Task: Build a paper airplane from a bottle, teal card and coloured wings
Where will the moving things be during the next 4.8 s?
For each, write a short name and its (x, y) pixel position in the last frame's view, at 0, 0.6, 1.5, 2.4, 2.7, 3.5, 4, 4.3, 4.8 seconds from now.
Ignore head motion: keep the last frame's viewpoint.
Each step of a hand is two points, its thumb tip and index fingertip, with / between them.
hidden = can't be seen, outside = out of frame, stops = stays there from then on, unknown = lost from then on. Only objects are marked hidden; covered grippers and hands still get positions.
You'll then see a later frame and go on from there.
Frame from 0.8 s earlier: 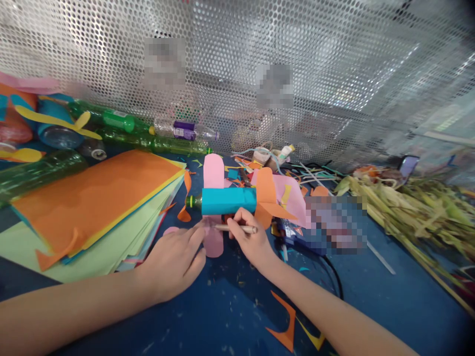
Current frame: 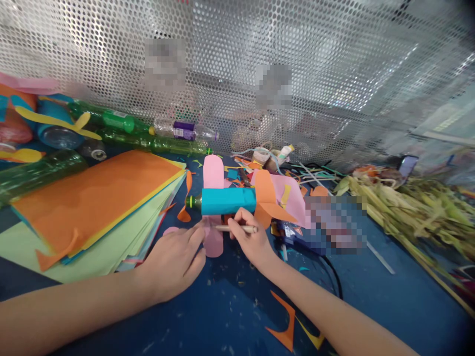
right hand: (230, 219)/(238, 231) (230, 219)/(237, 230) (230, 221)/(237, 231) (227, 220)/(234, 229) (239, 212)/(239, 225) (230, 221)/(236, 230) stops

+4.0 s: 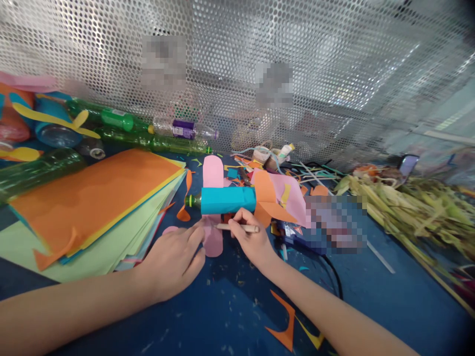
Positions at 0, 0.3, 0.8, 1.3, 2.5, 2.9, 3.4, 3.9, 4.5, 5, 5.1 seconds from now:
left hand: (202, 246)/(204, 244) (201, 247)/(204, 244) (201, 247)/(205, 242) (201, 247)/(204, 242) (204, 248)/(206, 239) (205, 248)/(207, 239) (204, 248)/(207, 240) (202, 248)/(210, 235) (201, 248)/(207, 240) stops

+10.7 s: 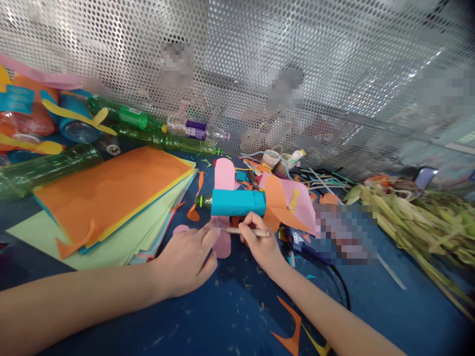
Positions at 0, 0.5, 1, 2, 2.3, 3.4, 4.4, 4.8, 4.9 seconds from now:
left hand: (211, 250)/(218, 238) (211, 250)/(219, 235) (211, 250)/(219, 236) (212, 248)/(218, 240) (211, 248)/(218, 239) (211, 249)/(217, 242) (211, 249)/(212, 248) stops

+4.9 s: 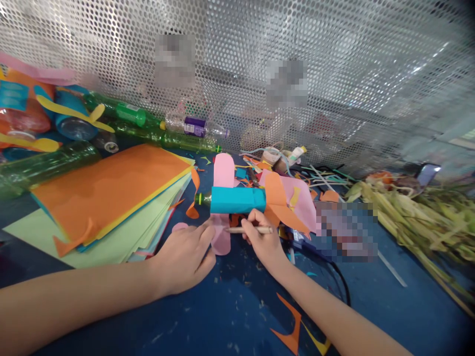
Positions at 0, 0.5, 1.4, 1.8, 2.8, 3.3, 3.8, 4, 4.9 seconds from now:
left hand: (210, 246)/(212, 245) (210, 246)/(213, 242) (210, 246)/(215, 241) (210, 246)/(216, 238) (211, 246)/(218, 237) (210, 246)/(216, 240) stops
right hand: (243, 220)/(251, 230) (241, 220)/(250, 231) (241, 220)/(249, 231) (241, 220)/(250, 231) (242, 220)/(250, 231) (242, 220)/(251, 231) (253, 211)/(251, 228) (247, 215)/(248, 226) (240, 222)/(247, 229)

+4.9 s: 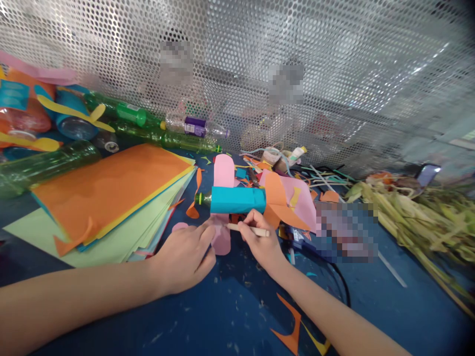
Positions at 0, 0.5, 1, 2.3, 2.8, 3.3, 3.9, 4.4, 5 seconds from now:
beige wooden pencil: (247, 229) (247, 229) (249, 229) (248, 229) (248, 229) (249, 229) (249, 229) (250, 229) (260, 243)
left hand: (209, 246)/(214, 241) (209, 247)/(215, 241) (209, 246)/(214, 242) (210, 246)/(215, 240) (210, 247)/(215, 240) (209, 247)/(215, 241) (209, 246)/(215, 240) (209, 246)/(215, 241) (201, 219)/(207, 229)
right hand: (240, 222)/(247, 229) (240, 222)/(248, 230) (241, 221)/(250, 230) (240, 222)/(248, 230) (240, 222)/(248, 230) (241, 222)/(248, 230) (241, 222)/(249, 230) (243, 221)/(250, 230) (258, 226)/(252, 239)

